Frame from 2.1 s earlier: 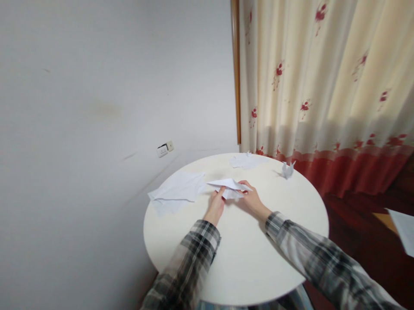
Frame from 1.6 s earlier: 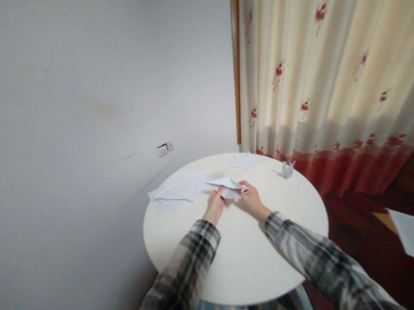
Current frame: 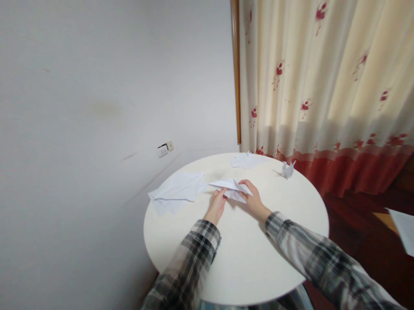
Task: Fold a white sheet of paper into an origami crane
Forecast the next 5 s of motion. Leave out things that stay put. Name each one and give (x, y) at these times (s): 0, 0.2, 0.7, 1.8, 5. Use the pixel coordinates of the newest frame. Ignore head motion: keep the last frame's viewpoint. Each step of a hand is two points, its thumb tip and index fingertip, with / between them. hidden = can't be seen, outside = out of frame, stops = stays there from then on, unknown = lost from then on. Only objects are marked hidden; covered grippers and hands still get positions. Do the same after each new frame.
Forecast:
creased white origami paper: (233, 189) (234, 189) (235, 190) (234, 188) (245, 189)
right hand: (239, 190)/(238, 186) (238, 190)/(238, 185) (240, 194)/(238, 185) (240, 191)/(243, 178) unknown

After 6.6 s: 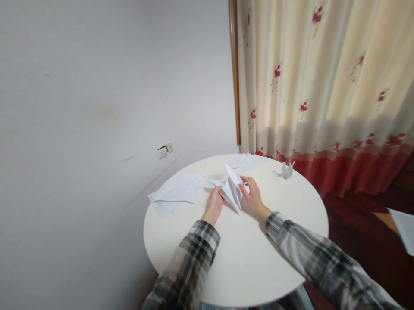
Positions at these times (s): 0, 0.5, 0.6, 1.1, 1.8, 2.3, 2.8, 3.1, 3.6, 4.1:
creased white origami paper: (230, 189) (231, 190) (231, 191) (231, 191) (229, 186) (234, 184) (229, 182) (228, 177) (234, 183) (237, 191)
left hand: (222, 186)/(224, 184) (222, 184)/(225, 182) (221, 183)/(225, 182) (220, 182)/(223, 182) (216, 186)/(220, 184) (231, 188)/(230, 183) (234, 187)/(234, 185) (228, 182)/(231, 182) (229, 183)/(232, 182) (233, 188)/(234, 186)
right hand: (240, 186)/(239, 179) (244, 184)/(242, 182) (244, 184)/(243, 183) (247, 185)/(245, 183) (244, 185)/(243, 185) (245, 186)/(246, 184) (242, 186)/(241, 185) (236, 191)/(234, 186) (246, 182)/(242, 181) (242, 189)/(238, 189)

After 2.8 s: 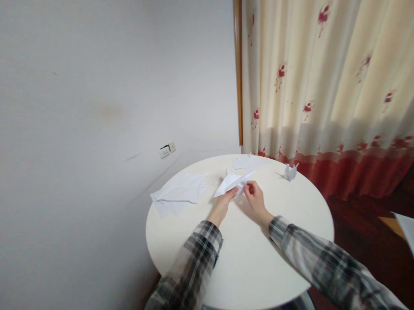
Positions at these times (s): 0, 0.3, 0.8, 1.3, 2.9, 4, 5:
creased white origami paper: (232, 183) (231, 178) (237, 184) (240, 192) (236, 189) (230, 190) (235, 191)
right hand: (245, 187)/(244, 186) (239, 192)/(237, 187) (249, 183)/(245, 182) (244, 191)/(240, 190) (249, 188)/(249, 187) (249, 196)/(247, 194) (247, 189)/(239, 188)

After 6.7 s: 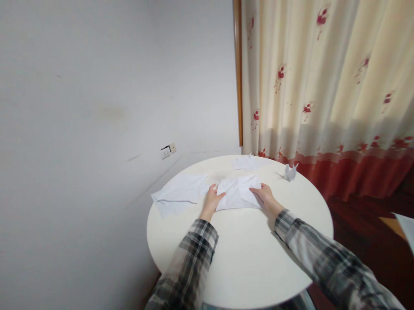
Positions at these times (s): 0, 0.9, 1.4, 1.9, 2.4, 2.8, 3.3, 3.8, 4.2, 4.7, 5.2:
creased white origami paper: (237, 193) (232, 191) (236, 190) (238, 190) (237, 191) (239, 202) (239, 209) (239, 208) (240, 205) (239, 202) (240, 201)
left hand: (225, 193)/(217, 185) (243, 204)/(242, 196) (238, 201)/(241, 195) (236, 199)/(235, 192) (229, 196)/(225, 189) (230, 195)/(231, 195) (233, 198)/(232, 190) (234, 198)/(232, 191) (234, 197)/(234, 194) (233, 197)/(236, 193) (234, 198)/(231, 190)
right hand: (250, 189)/(253, 186) (247, 191)/(251, 179) (250, 184)/(249, 174) (234, 195)/(233, 191) (234, 198)/(234, 191) (236, 191)/(235, 196) (234, 198)/(231, 193) (237, 197)/(239, 188) (240, 195)/(241, 189) (238, 196)/(234, 192) (239, 195)/(240, 187)

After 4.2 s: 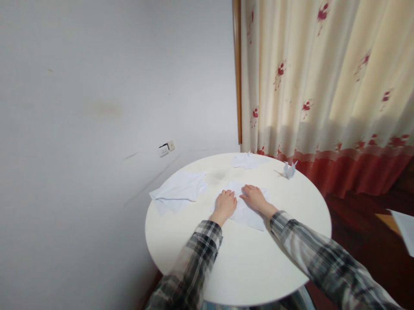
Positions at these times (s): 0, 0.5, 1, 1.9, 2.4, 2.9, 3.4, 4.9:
left hand: (236, 198)/(235, 194) (235, 198)/(238, 194) (236, 199)/(232, 191) (237, 198)/(237, 192) (230, 200)/(225, 193) (237, 200)/(235, 200) (236, 201)/(232, 193) (231, 199)/(222, 192)
right hand: (241, 196)/(242, 190) (239, 197)/(235, 193) (240, 195)/(241, 187) (238, 196)/(234, 190) (254, 196)/(255, 188) (249, 195)/(246, 191) (241, 204)/(239, 194) (255, 193)/(258, 185)

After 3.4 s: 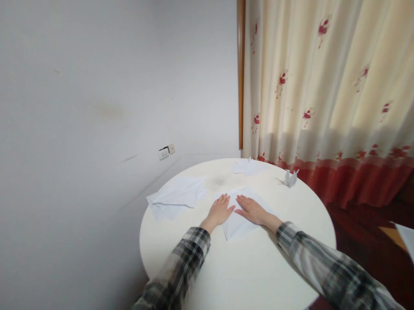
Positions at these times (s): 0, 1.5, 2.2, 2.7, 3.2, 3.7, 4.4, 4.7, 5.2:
creased white origami paper: (241, 214) (244, 211) (244, 210) (243, 209) (235, 202) (184, 193) (180, 195) stops
left hand: (232, 206)/(229, 197) (228, 204)/(219, 196) (227, 206)/(223, 196) (226, 207)/(227, 195) (218, 198)/(216, 189) (180, 200)/(167, 195) (206, 201)/(205, 196) (206, 201)/(207, 192) (225, 207)/(225, 200)
right hand: (237, 210)/(236, 199) (253, 199)/(256, 190) (253, 199)/(257, 190) (254, 199)/(256, 191) (255, 198)/(257, 191) (261, 200)/(262, 192) (258, 200)/(259, 193) (259, 197)/(260, 190) (285, 187)/(284, 181)

